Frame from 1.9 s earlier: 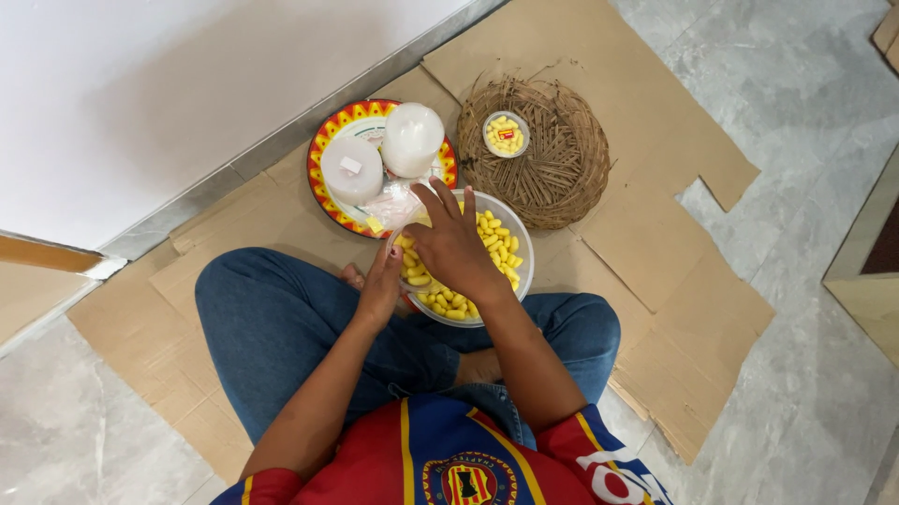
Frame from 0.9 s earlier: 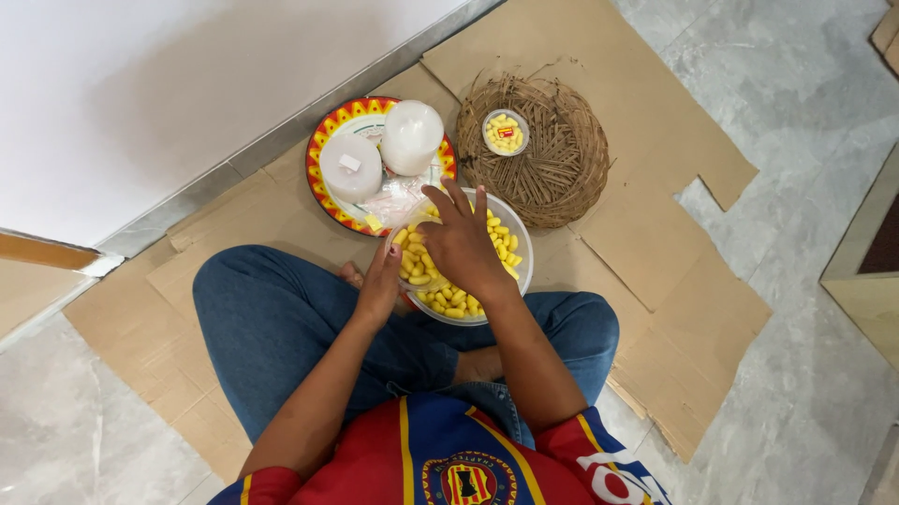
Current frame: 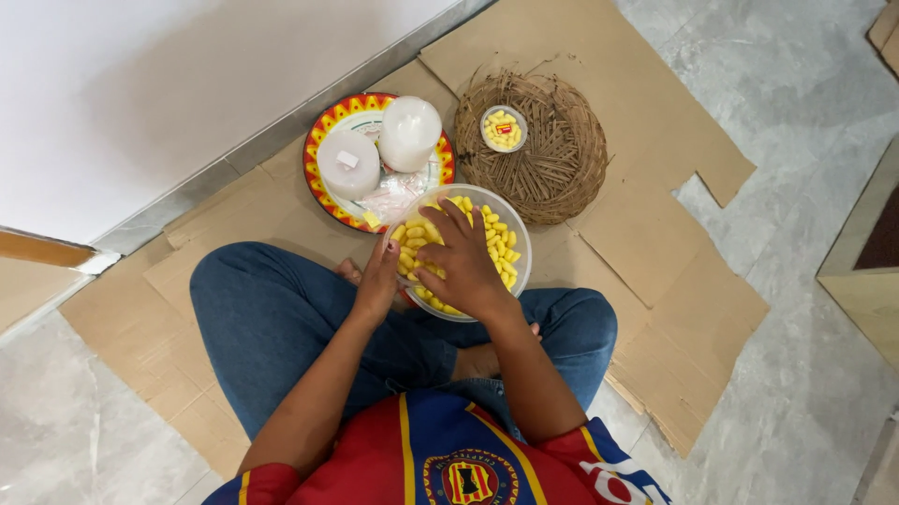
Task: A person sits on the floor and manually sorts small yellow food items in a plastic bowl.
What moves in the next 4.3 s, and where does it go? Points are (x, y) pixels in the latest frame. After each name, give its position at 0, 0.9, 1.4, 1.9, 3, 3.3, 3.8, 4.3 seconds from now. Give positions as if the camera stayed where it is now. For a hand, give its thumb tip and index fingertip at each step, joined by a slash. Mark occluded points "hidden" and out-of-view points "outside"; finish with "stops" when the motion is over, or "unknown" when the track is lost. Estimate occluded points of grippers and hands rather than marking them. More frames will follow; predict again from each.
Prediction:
right hand: (417, 274)/(422, 263) (428, 273)/(434, 267) (443, 261)/(445, 245) (481, 256)/(490, 232) (477, 258)/(484, 253) (472, 244)/(481, 241) (415, 254)/(427, 242) (408, 245)/(413, 235)

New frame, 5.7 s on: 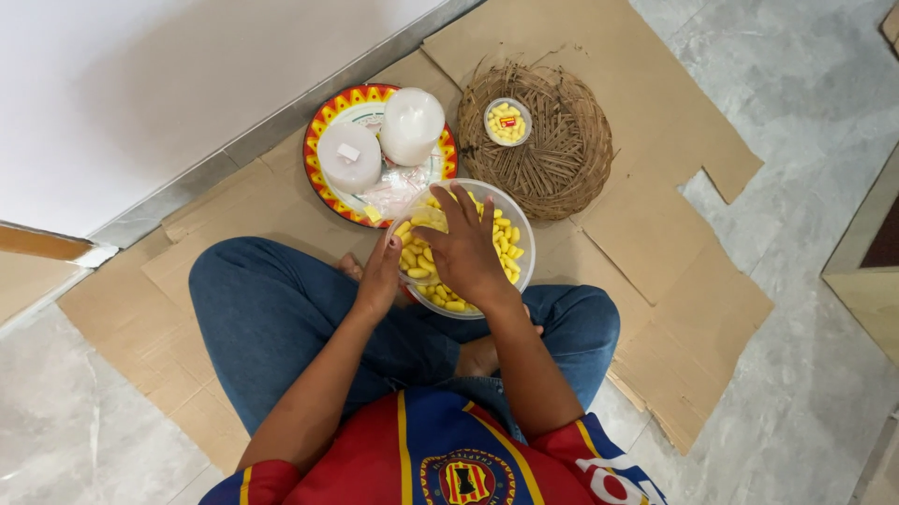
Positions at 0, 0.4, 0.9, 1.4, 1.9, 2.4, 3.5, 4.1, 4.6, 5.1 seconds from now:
left hand: (393, 233)/(398, 219) (391, 235)/(394, 224) (414, 239)/(395, 220) (392, 232)/(394, 217) (390, 235)/(396, 219) (389, 233)/(397, 215) (387, 230)/(391, 215) (412, 260)/(395, 218) (411, 269)/(396, 219) (406, 248)/(392, 218)
right hand: (433, 246)/(416, 237) (453, 248)/(436, 234) (490, 261)/(488, 249) (458, 282)/(460, 273) (473, 261)/(475, 255) (412, 272)/(418, 260) (421, 265)/(421, 256) (430, 249)/(422, 226) (426, 256)/(419, 226) (513, 239)/(512, 216)

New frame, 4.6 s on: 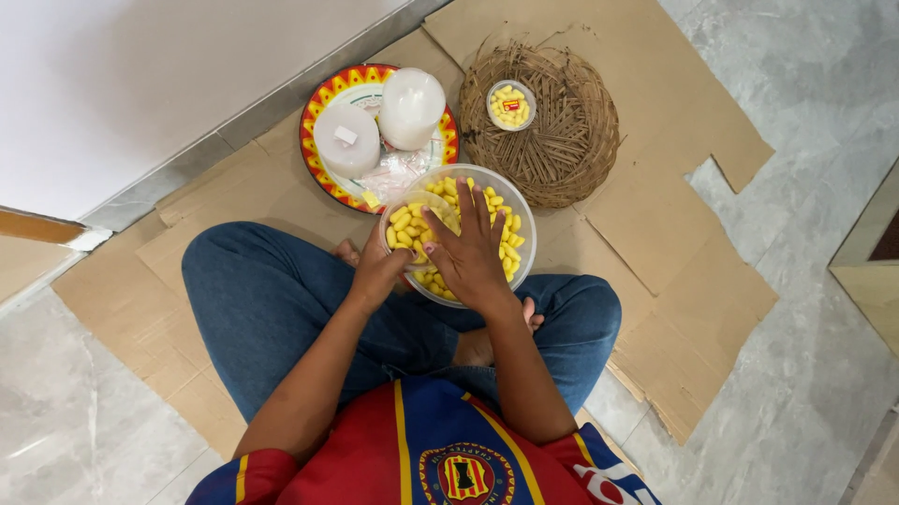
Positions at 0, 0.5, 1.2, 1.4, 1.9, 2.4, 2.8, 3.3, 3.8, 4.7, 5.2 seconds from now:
small clear plastic cup of yellow pieces: (419, 230) (415, 230) (421, 233) (421, 233) (427, 235) (430, 236) (427, 235) (428, 232) (423, 226) (447, 200) (452, 186)
left hand: (413, 257)/(399, 206) (408, 235)/(394, 204) (374, 221)/(389, 211) (376, 220)/(393, 209) (386, 217)/(401, 214) (391, 219)/(402, 213) (389, 217)/(399, 213) (396, 214)/(405, 205) (385, 208)/(389, 205) (417, 184)/(430, 174) (423, 168)/(437, 152)
right hand: (428, 244)/(422, 213) (518, 227)/(518, 203) (472, 254)/(476, 250) (472, 257)/(477, 248) (442, 222)/(449, 215) (431, 213)/(437, 207) (442, 216)/(438, 209) (490, 222)/(500, 190) (484, 228)/(503, 201) (490, 230)/(503, 212) (491, 229)/(503, 211)

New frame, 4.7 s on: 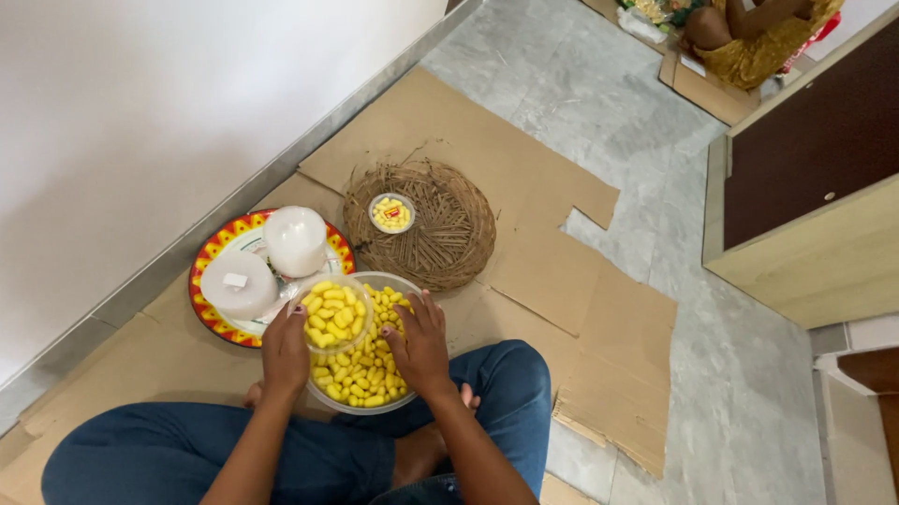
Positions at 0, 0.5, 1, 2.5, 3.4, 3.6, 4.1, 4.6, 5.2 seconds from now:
small clear plastic cup of yellow pieces: (333, 313) (331, 299) (337, 299) (326, 298) (329, 301) (331, 301) (344, 309) (349, 326) (349, 330)
left hand: (298, 308)/(311, 295) (296, 293)/(310, 274) (303, 293)/(317, 273) (284, 293)/(304, 274) (289, 296)/(308, 275) (292, 299)/(310, 275) (305, 305)/(324, 284) (312, 326)/(328, 302) (313, 328)/(327, 304)
right hand: (383, 327)/(393, 306) (383, 325)/(393, 306) (384, 326)/(392, 306) (410, 321)/(402, 302) (382, 337)/(385, 333) (386, 313)/(390, 303) (342, 296)/(340, 289) (363, 309)/(367, 300) (377, 320)/(371, 313)

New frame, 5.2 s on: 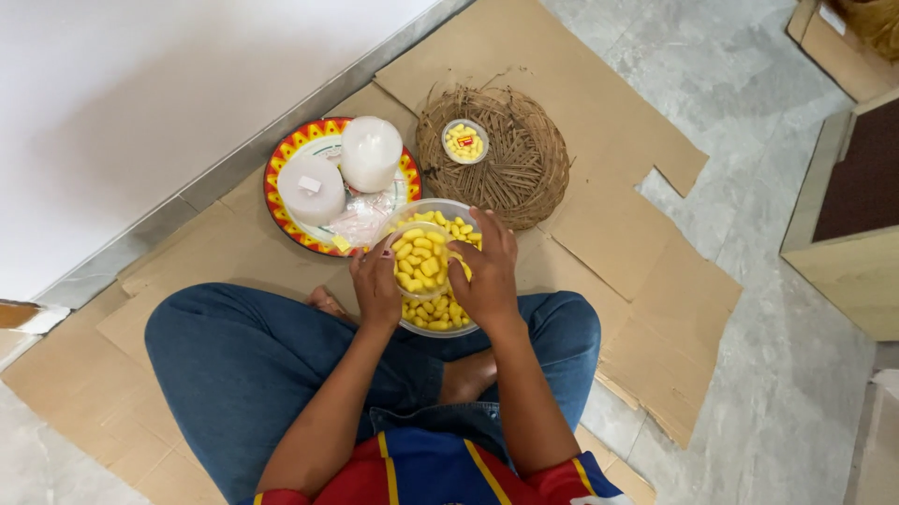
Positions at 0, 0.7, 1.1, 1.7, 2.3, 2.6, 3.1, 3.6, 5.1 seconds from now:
small clear plastic cup of yellow pieces: (421, 260) (421, 257) (425, 262) (397, 264) (398, 260) (394, 259) (399, 262) (391, 259) (375, 252)
left hand: (388, 250)/(403, 229) (382, 247)/(399, 233) (389, 256)/(406, 235) (361, 263)/(370, 234) (360, 258)/(370, 231) (355, 257)/(365, 229) (361, 260)/(370, 235) (350, 259)/(360, 232) (327, 250)/(342, 224)
right hand: (453, 255)/(448, 247) (457, 263)/(465, 230) (460, 266)/(462, 238) (458, 270)/(473, 243) (438, 282)/(450, 258) (522, 269)/(546, 253) (502, 265)/(481, 263) (505, 265)/(484, 262) (560, 311)/(533, 302)

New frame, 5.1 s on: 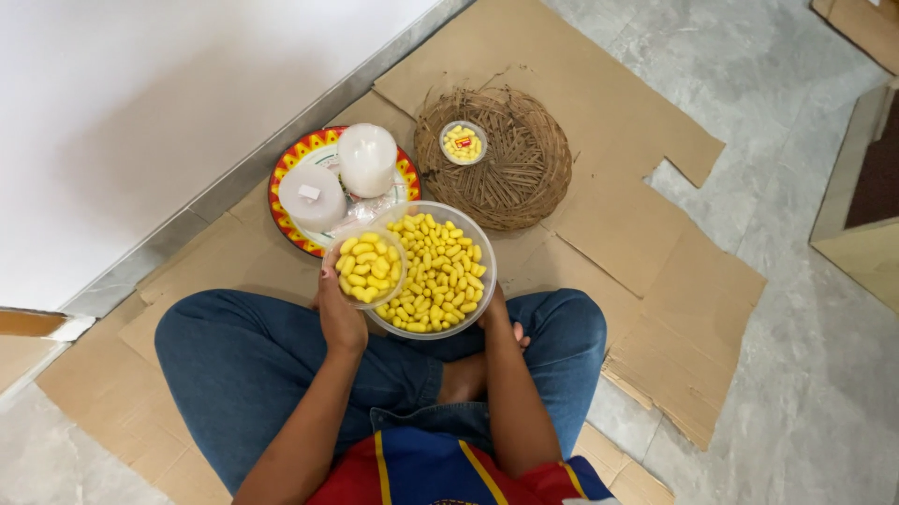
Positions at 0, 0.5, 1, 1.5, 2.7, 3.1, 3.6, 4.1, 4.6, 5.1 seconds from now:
small clear plastic cup of yellow pieces: (368, 267) (371, 268) (378, 272) (365, 272) (390, 274) (391, 276) (397, 277) (411, 286) stops
left hand: (319, 268)/(335, 241) (323, 270)/(339, 244) (334, 272)/(349, 246) (318, 274)/(335, 249) (351, 270)/(363, 247) (351, 270)/(365, 248) (356, 271)/(372, 249) (368, 272)/(391, 255) stops
right hand: (562, 319)/(536, 310) (535, 274)/(507, 265) (514, 251)/(488, 243) (510, 265)/(491, 254) (468, 271)/(465, 262) (450, 274)/(447, 262) (447, 263)/(449, 254) (422, 271)/(421, 265) (392, 282)/(394, 273) (430, 269)/(427, 254)

